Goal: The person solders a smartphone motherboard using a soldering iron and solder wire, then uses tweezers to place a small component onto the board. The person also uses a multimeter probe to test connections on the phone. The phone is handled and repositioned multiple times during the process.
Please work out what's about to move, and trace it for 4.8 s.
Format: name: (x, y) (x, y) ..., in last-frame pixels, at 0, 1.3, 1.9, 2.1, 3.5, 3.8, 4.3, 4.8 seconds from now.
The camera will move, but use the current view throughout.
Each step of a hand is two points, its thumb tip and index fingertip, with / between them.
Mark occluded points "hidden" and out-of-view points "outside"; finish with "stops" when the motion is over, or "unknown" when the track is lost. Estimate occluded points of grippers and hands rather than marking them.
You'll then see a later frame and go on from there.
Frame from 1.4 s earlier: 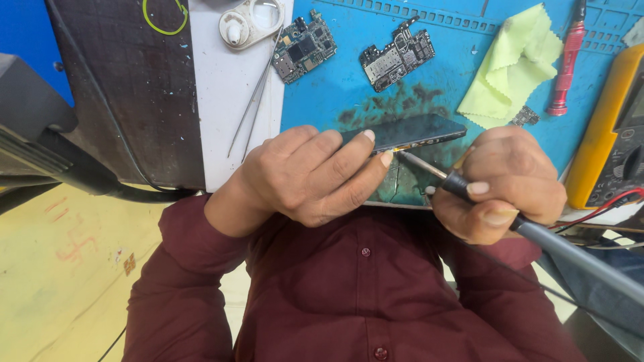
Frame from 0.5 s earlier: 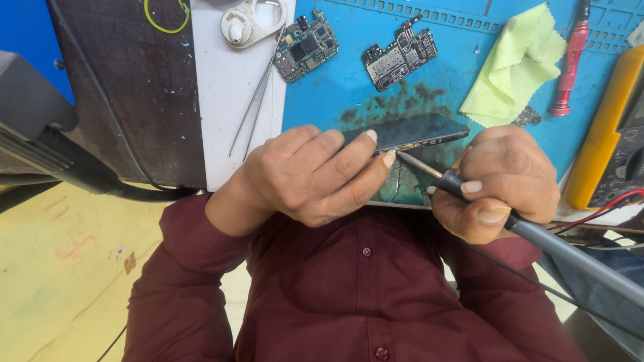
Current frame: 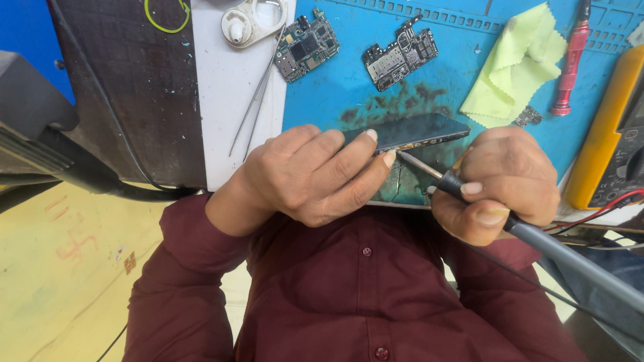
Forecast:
black smartphone: (399, 134) (395, 160) (396, 162) (397, 159) (395, 133) stops
grey soldering iron: (521, 229) (552, 259) (524, 302) (549, 285) (526, 218) (527, 224) (519, 226) (516, 225)
left hand: (368, 158)/(386, 148) (357, 171)/(378, 167) (361, 171)/(380, 168) (356, 169)/(380, 163) (364, 158)/(380, 148) (365, 153)/(386, 145) stops
right hand: (487, 205)/(478, 186) (522, 211)/(505, 221) (477, 242)/(485, 233) (483, 239)/(506, 221) (498, 206)/(495, 181) (490, 209)/(482, 190) (482, 208)/(475, 189) (476, 207)/(471, 190)

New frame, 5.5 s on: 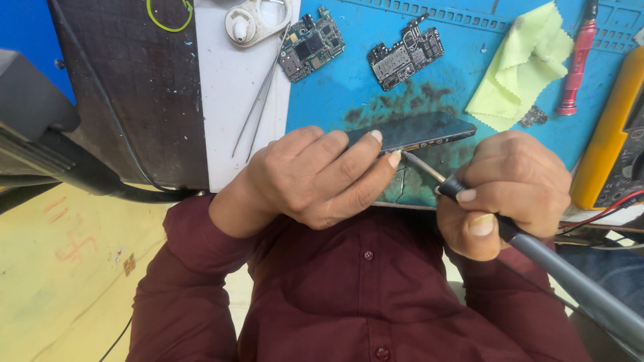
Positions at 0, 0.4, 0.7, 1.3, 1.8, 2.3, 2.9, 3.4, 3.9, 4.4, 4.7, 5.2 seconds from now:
black smartphone: (404, 133) (404, 134) (410, 141) (426, 161) (407, 191) (403, 189) (403, 190) (408, 196) (409, 195) (411, 195) (539, 271) hidden
grey soldering iron: (519, 239) (539, 251) (532, 208) (526, 221) (532, 260) (506, 256) (504, 257) (508, 263) (507, 263) (517, 265) (548, 249) (440, 136)
left hand: (375, 155)/(393, 149) (377, 156)/(387, 149) (373, 163)/(389, 139) (391, 208)/(409, 200) (426, 256)/(391, 169) (428, 258)/(387, 173) (429, 259)/(382, 174) (430, 265)/(387, 179) (430, 264)/(389, 175) (431, 264)/(387, 177) (487, 329)/(468, 243) outside
right hand: (475, 212)/(473, 193) (501, 232)/(503, 196) (502, 195)/(540, 176) (479, 171)/(516, 154) (471, 214)/(528, 208) (439, 229)/(484, 209) (434, 229)/(482, 211) (437, 232)/(485, 216) (438, 231)/(486, 215) (463, 233)/(509, 216) (551, 158)/(553, 146) (394, 93)/(404, 64)

